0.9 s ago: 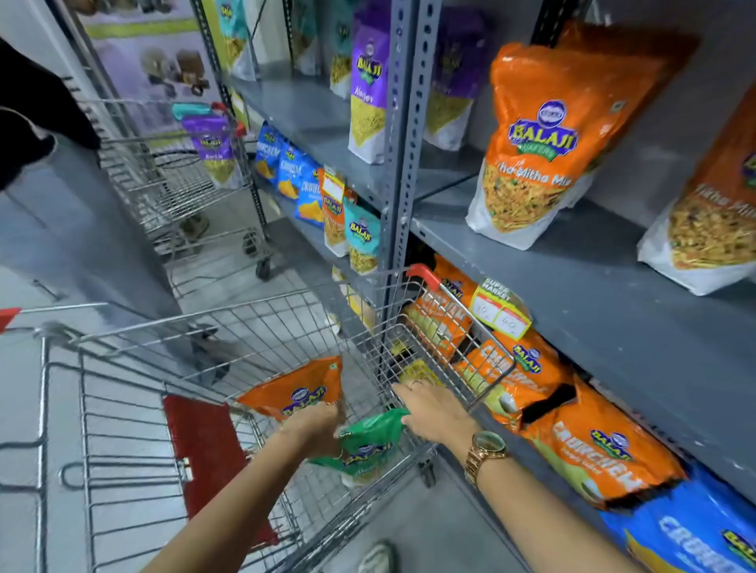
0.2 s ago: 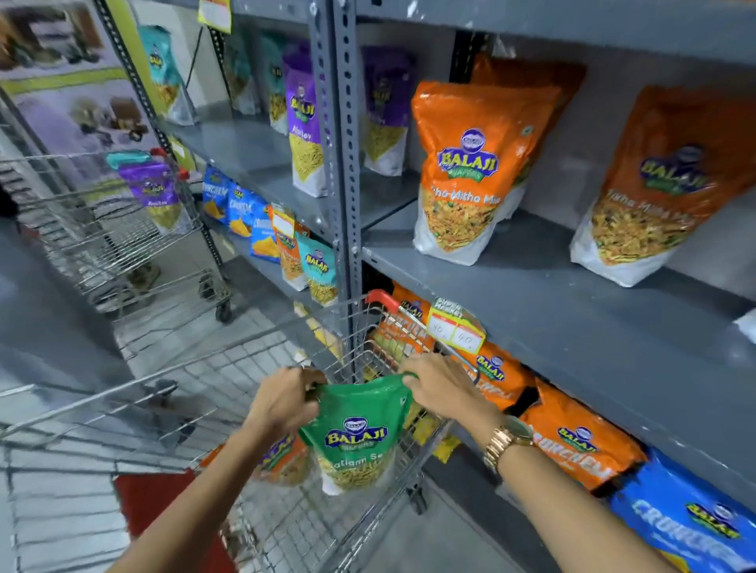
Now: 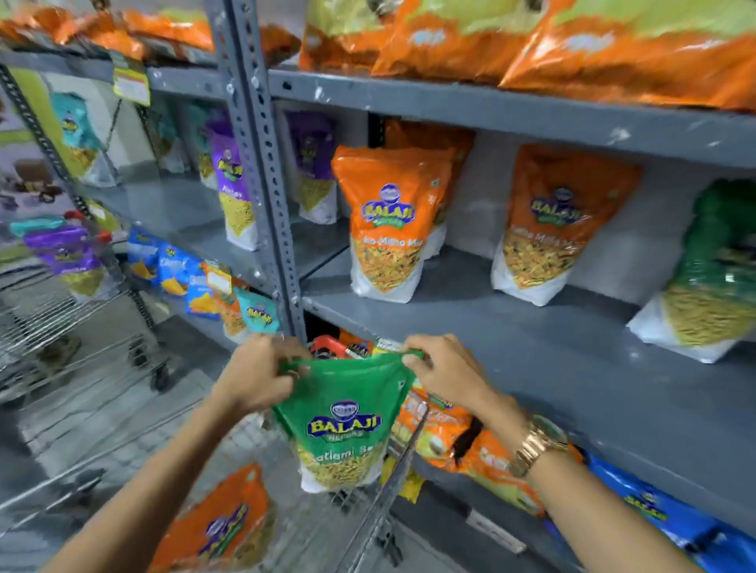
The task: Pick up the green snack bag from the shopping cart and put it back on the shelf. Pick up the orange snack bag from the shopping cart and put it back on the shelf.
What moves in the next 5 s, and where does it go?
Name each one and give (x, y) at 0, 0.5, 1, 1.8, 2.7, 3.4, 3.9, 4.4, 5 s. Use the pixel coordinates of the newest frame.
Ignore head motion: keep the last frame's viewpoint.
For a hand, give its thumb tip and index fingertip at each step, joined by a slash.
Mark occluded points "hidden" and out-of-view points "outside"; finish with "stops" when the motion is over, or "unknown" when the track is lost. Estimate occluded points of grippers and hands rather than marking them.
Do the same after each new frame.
green Ratlami Sev snack bag: (343, 422) (581, 314) (741, 349) (753, 349) stops
orange Tikha Mitha Mix bag: (222, 529) hidden hidden hidden (200, 516) (222, 452) (417, 276) (534, 256) (524, 254)
left hand: (300, 366)/(313, 365) (590, 197)/(597, 189) outside (436, 297)/(450, 292) (178, 546)/(174, 532) (212, 428)/(213, 417) (379, 215)/(382, 203) (481, 203)/(490, 198) (419, 267)/(378, 233)
right hand: (411, 347)/(407, 346) outside/(746, 231) outside (552, 298)/(538, 295) (248, 477)/(226, 453) (306, 420)/(299, 419) (500, 231)/(483, 223) (600, 224)/(592, 218) (495, 317)/(532, 294)

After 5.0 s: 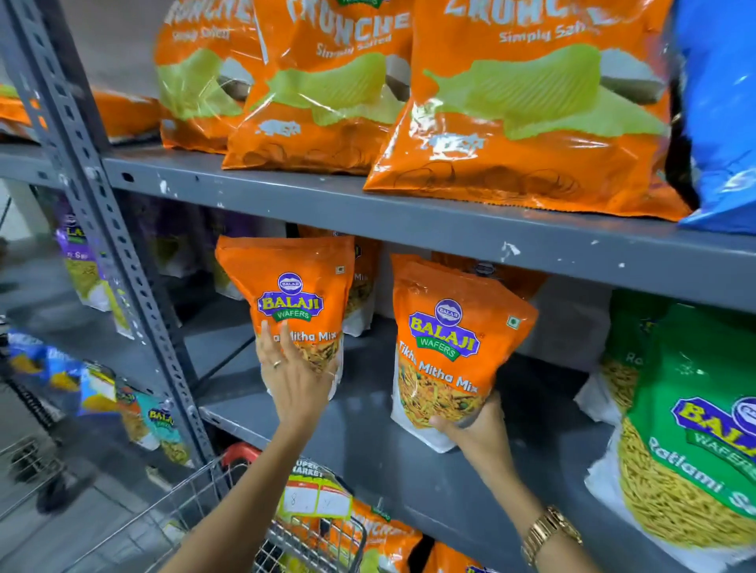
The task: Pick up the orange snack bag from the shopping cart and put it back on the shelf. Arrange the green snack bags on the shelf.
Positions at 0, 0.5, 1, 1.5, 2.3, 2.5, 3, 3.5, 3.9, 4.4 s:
green Ratlami Sev snack bag: (699, 443) (699, 443) (699, 443) (699, 443) (699, 443) (699, 443) (679, 427) (667, 423) (663, 426) (669, 423)
left hand: (337, 362)/(284, 327) (331, 384)/(271, 332) (329, 389)/(268, 329) (327, 387)/(258, 332) (511, 441)/(482, 400) (601, 482)/(558, 426) outside/(616, 447) (747, 555)/(615, 465) (739, 556)/(611, 484) (752, 550)/(615, 483)
right hand: (426, 421)/(467, 385) (433, 432)/(462, 397) (442, 437)/(464, 400) (440, 439)/(470, 399) outside outside outside outside outside outside

